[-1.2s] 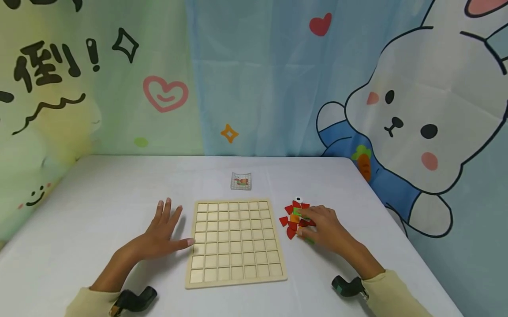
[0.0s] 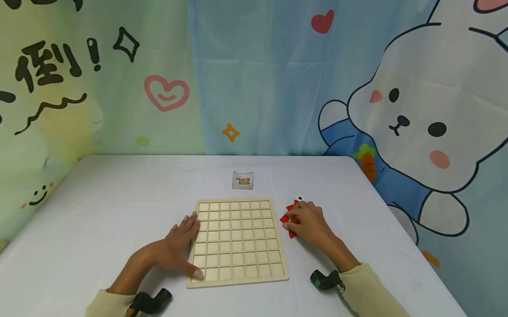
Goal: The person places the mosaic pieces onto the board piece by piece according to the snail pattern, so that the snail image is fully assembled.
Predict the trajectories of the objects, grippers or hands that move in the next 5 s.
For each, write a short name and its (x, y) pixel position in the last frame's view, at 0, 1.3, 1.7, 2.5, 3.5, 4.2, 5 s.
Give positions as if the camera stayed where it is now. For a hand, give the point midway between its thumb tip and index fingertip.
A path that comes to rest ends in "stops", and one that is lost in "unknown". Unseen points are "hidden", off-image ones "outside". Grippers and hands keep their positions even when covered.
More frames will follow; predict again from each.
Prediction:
red quarter-circle mosaic piece: (284, 219) (279, 213) (278, 213) (276, 211) (257, 218) (256, 223) (256, 223)
right hand: (289, 218) (282, 211) (283, 210) (281, 207) (264, 214) (260, 218) (260, 219)

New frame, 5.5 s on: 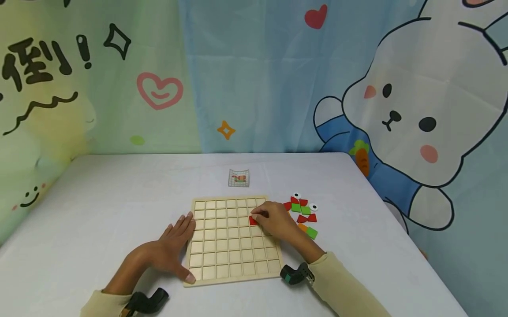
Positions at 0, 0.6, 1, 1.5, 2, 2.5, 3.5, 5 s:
red quarter-circle mosaic piece: (287, 206) (286, 206) (286, 206) (285, 206) hidden hidden (282, 201) (264, 219)
right hand: (259, 213) (271, 204) (285, 199) (289, 201) (289, 205) (289, 205) (286, 197) (270, 213)

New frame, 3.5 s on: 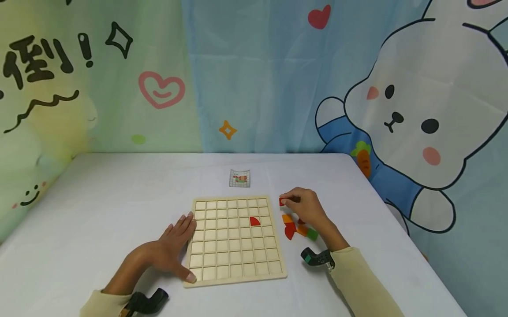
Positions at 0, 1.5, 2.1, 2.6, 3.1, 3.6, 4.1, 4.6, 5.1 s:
red quarter-circle mosaic piece: (283, 202) (265, 219) (261, 225) (256, 230) stops
right hand: (287, 198) (271, 214) (266, 219) (261, 225) (261, 227) (259, 226) (258, 225) (265, 217) (285, 211)

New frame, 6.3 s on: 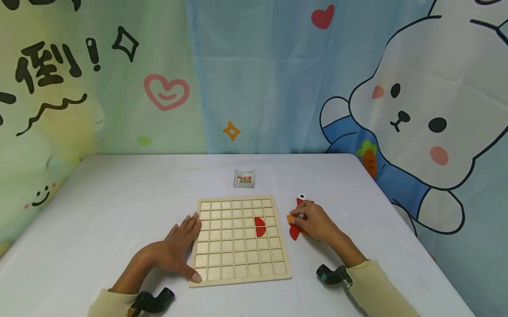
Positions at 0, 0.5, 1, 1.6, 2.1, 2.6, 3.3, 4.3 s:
orange square mosaic piece: (291, 219) (291, 220) (290, 221) (285, 218) (275, 217) (267, 218) (256, 221) (249, 222)
right hand: (296, 216) (296, 218) (295, 216) (291, 213) (281, 212) (273, 211) (262, 215) (254, 216)

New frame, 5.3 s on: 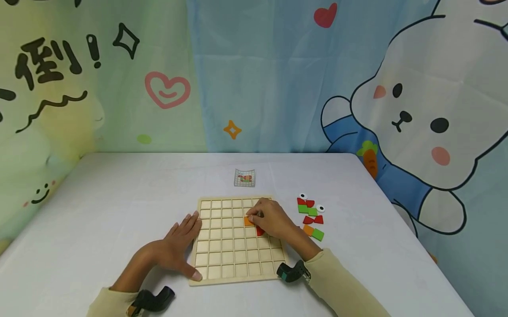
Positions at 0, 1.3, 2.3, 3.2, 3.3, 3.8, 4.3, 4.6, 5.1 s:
orange square mosaic piece: (308, 230) hidden hidden (307, 229) (307, 229) (305, 231) (304, 231) (303, 229) (297, 228)
right hand: (254, 215) (277, 216) (299, 222) (311, 227) (311, 227) (310, 227) (309, 226) (308, 225) (303, 224)

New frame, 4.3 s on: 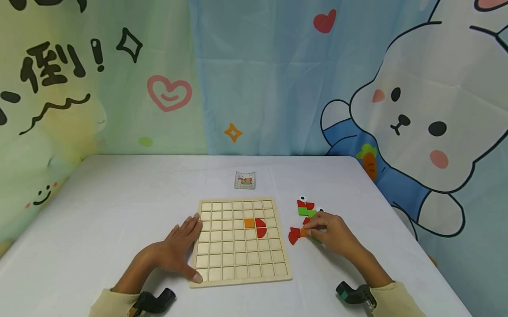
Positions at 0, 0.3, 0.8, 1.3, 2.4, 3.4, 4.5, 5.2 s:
orange square mosaic piece: (304, 232) (303, 231) (296, 230) (289, 229) (260, 232) (250, 234) stops
right hand: (309, 228) (308, 227) (303, 226) (295, 224) (267, 226) (256, 228) (289, 230) (295, 236)

